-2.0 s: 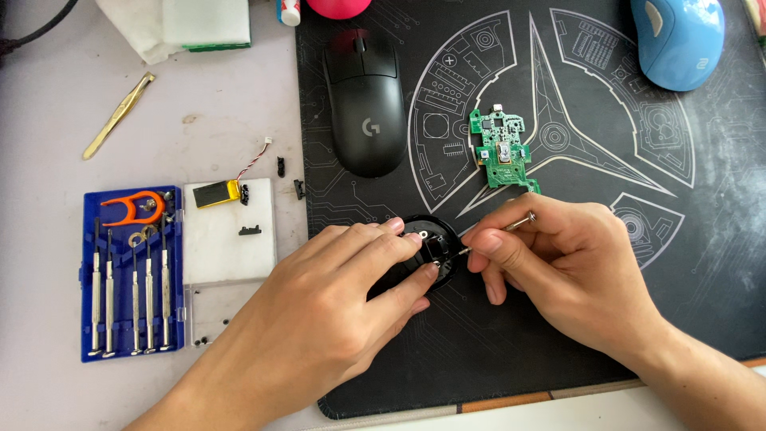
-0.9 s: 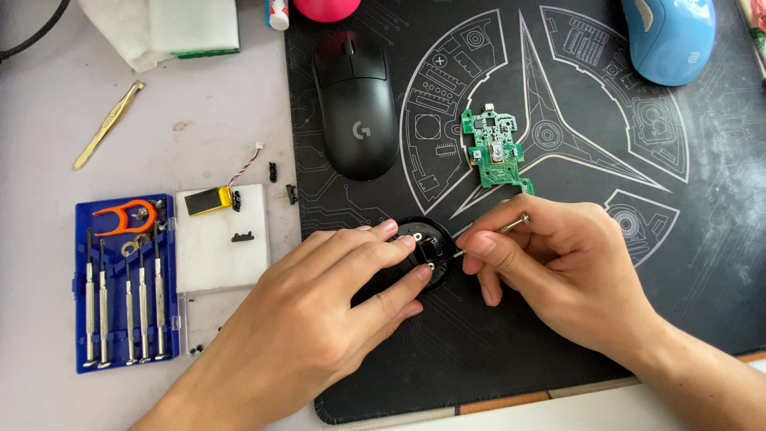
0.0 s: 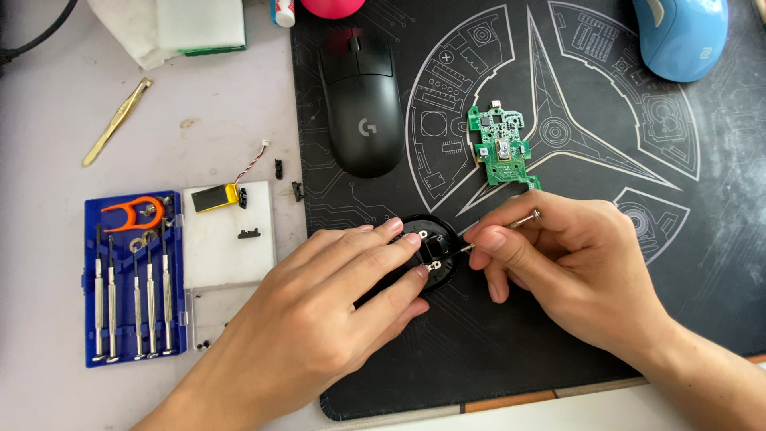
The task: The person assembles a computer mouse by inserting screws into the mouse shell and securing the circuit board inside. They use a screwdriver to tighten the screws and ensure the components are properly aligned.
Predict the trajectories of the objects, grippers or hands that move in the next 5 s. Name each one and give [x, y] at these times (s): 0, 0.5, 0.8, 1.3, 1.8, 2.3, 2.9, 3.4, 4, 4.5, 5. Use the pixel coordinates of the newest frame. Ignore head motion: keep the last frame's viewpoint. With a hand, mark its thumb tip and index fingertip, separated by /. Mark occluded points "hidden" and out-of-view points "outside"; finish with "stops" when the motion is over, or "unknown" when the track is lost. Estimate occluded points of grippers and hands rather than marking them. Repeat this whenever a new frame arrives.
left hand: [425, 301]/[417, 275] [427, 300]/[418, 274] [426, 298]/[417, 272] [423, 292]/[421, 276] [428, 294]/[422, 274] [427, 292]/[427, 274] [423, 294]/[427, 271] [418, 294]/[441, 270] stops

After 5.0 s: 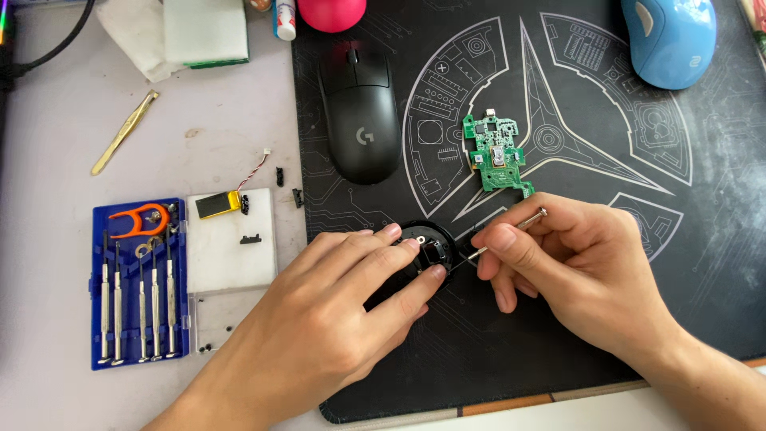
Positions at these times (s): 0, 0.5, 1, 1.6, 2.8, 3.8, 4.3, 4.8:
small silver precision screwdriver: [499, 239] [500, 238] [501, 236] [530, 250] [494, 269] [488, 270] stops
left hand: [416, 296]/[435, 272] [412, 299]/[452, 265] [413, 301]/[452, 265] [419, 301]/[421, 268] [415, 305]/[422, 276] stops
right hand: [489, 234]/[478, 251] [500, 224]/[484, 243] [503, 221]/[485, 242] [525, 265]/[503, 245] [484, 270]/[482, 267] [477, 274]/[477, 268] stops

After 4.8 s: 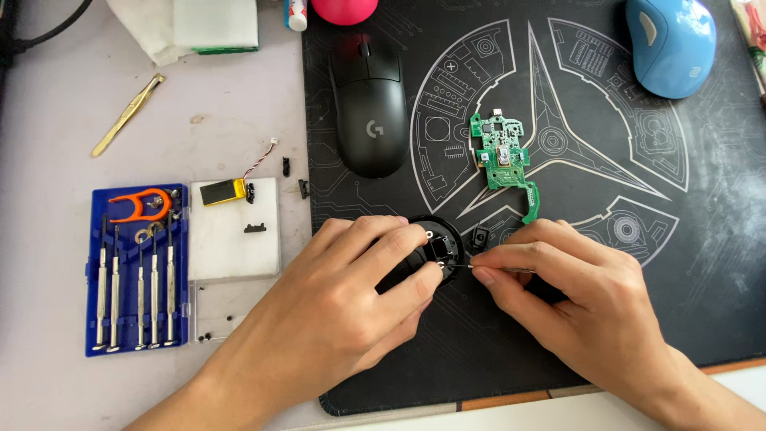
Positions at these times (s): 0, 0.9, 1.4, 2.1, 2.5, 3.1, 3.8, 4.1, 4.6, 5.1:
right hand: [482, 272]/[480, 266] [476, 273]/[475, 267] [482, 268]/[476, 264] [496, 262]/[505, 298] [492, 255]/[497, 297] [468, 255]/[501, 294] [470, 261]/[489, 278] [461, 265]/[488, 284] [484, 257]/[486, 277] [486, 257]/[486, 279]

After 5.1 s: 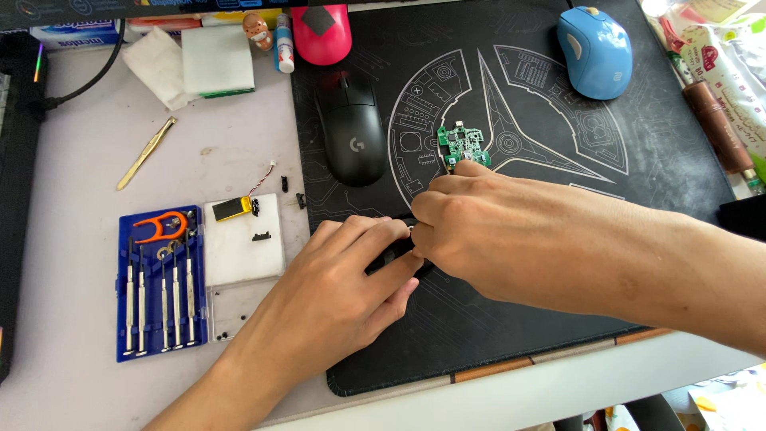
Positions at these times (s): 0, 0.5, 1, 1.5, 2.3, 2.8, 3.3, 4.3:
right hand: [459, 242]/[462, 261] [463, 240]/[469, 262] [460, 243]/[468, 265] [466, 234]/[481, 261] [473, 235]/[478, 261] [446, 260]/[461, 246] [463, 239]/[466, 264] [439, 249]/[463, 254]

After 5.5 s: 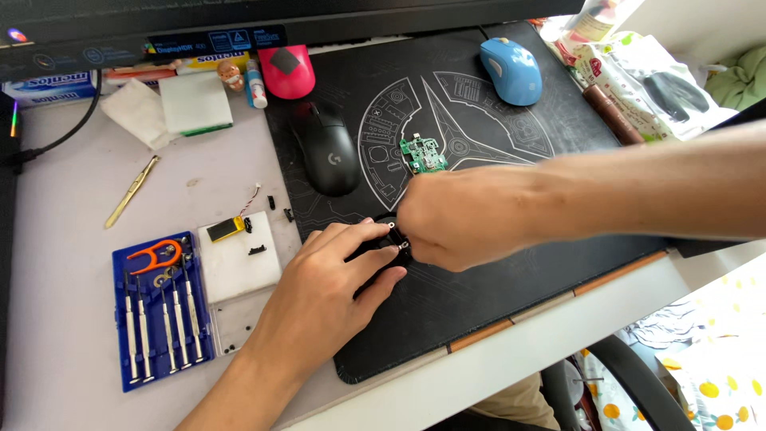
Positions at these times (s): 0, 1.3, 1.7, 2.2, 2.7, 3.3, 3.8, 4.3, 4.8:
small silver precision screwdriver: hidden [489, 237] [452, 233] [424, 236] [487, 224] [495, 194] [318, 181] [212, 286] [196, 290]
black mouse bottom shell: [378, 244] [385, 236] [383, 233] [379, 233] [379, 232] [418, 264] [392, 285] [405, 306] [410, 299]
left hand: [400, 267]/[396, 253] [404, 264]/[395, 244] [401, 257]/[395, 239] [399, 254]/[391, 235] [403, 256]/[388, 233] [461, 312]/[399, 231] [407, 324]/[381, 229] [406, 329]/[380, 248] [407, 327]/[386, 262]
right hand: [418, 242]/[456, 238] [474, 248]/[456, 238] [447, 240]/[440, 236] [421, 240]/[414, 231] [471, 239]/[473, 235] [496, 190]/[484, 178] [316, 180]/[317, 184] [207, 292]/[211, 294] [187, 300]/[196, 301]

